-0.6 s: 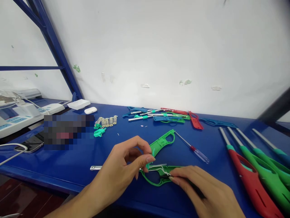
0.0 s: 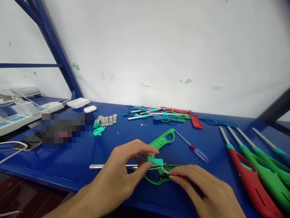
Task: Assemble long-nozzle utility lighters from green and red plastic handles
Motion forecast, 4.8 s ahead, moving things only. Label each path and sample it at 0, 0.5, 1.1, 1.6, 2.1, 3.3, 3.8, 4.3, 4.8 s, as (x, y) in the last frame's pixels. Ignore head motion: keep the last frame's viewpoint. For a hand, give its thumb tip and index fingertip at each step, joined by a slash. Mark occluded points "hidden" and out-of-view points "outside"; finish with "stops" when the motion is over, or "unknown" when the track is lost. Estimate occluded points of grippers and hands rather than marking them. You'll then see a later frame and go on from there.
small teal plastic trigger: (155, 162) (150, 151) (158, 172) (155, 175) (155, 174) (158, 173) (160, 176) (159, 173) (161, 173)
left hand: (154, 160)/(159, 156) (145, 152)/(158, 147) (159, 170)/(155, 172) (158, 167)/(155, 171) (139, 170)/(164, 172) (141, 166)/(164, 166) (147, 171)/(158, 176) (145, 168)/(158, 171) (151, 169)/(158, 172)
right hand: (175, 175)/(170, 175) (177, 177)/(172, 177) (176, 176)/(170, 177) (175, 173)/(170, 176) (176, 173)/(172, 175) (177, 174)/(173, 177) (176, 171)/(172, 176) (179, 171)/(175, 176) (179, 173)/(176, 176)

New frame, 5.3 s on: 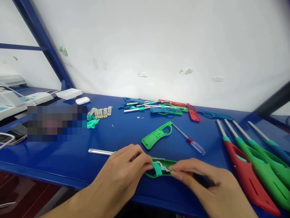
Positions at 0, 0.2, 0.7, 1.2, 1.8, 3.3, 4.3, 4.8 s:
left hand: (149, 161)/(152, 166) (149, 162)/(150, 169) (150, 166)/(151, 171) (147, 165)/(150, 172) (144, 163)/(149, 173) (149, 160)/(153, 165) (133, 165)/(155, 164) (135, 160)/(154, 161)
right hand: (172, 169)/(172, 173) (173, 171)/(173, 176) (171, 172)/(171, 177) (171, 172)/(170, 176) (178, 174)/(167, 175) (171, 170)/(166, 170) (163, 171)/(159, 159) (165, 171)/(160, 161)

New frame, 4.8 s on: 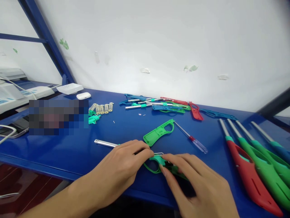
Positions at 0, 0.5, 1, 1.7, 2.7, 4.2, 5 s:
left hand: (137, 156)/(156, 158) (140, 156)/(156, 158) (140, 156)/(155, 159) (139, 157)/(159, 158) (152, 155)/(157, 158) (147, 155)/(160, 156) (146, 156)/(160, 158)
right hand: (167, 168)/(162, 158) (167, 166)/(164, 158) (168, 165)/(167, 162) (169, 162)/(169, 163) (168, 163)/(168, 164) (168, 166)/(166, 164) (172, 167)/(168, 168)

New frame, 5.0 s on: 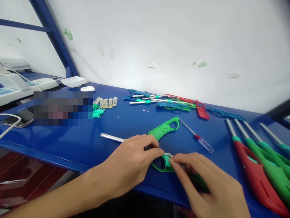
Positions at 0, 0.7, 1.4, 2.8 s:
right hand: (178, 164)/(173, 165) (174, 163)/(172, 162) (173, 164)/(170, 157) (181, 165)/(170, 155)

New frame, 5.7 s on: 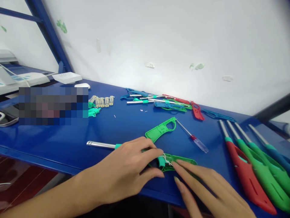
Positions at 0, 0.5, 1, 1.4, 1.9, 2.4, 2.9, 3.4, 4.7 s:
left hand: (163, 171)/(166, 156) (164, 171)/(168, 153) (125, 153)/(134, 147) (130, 150)/(141, 150) (127, 148)/(144, 150) (120, 150)/(142, 152) (120, 156)/(141, 150) (144, 153)/(139, 158) (146, 149)/(150, 156)

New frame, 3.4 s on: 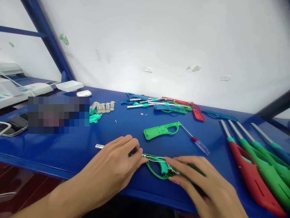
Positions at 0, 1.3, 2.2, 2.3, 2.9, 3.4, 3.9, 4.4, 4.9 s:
left hand: (145, 157)/(141, 163) (147, 153)/(152, 160) (149, 150)/(150, 160) (148, 150)/(151, 159) (148, 151)/(152, 159) (150, 151)/(155, 157) (150, 153)/(155, 158) (145, 153)/(156, 156) (144, 154)/(158, 159)

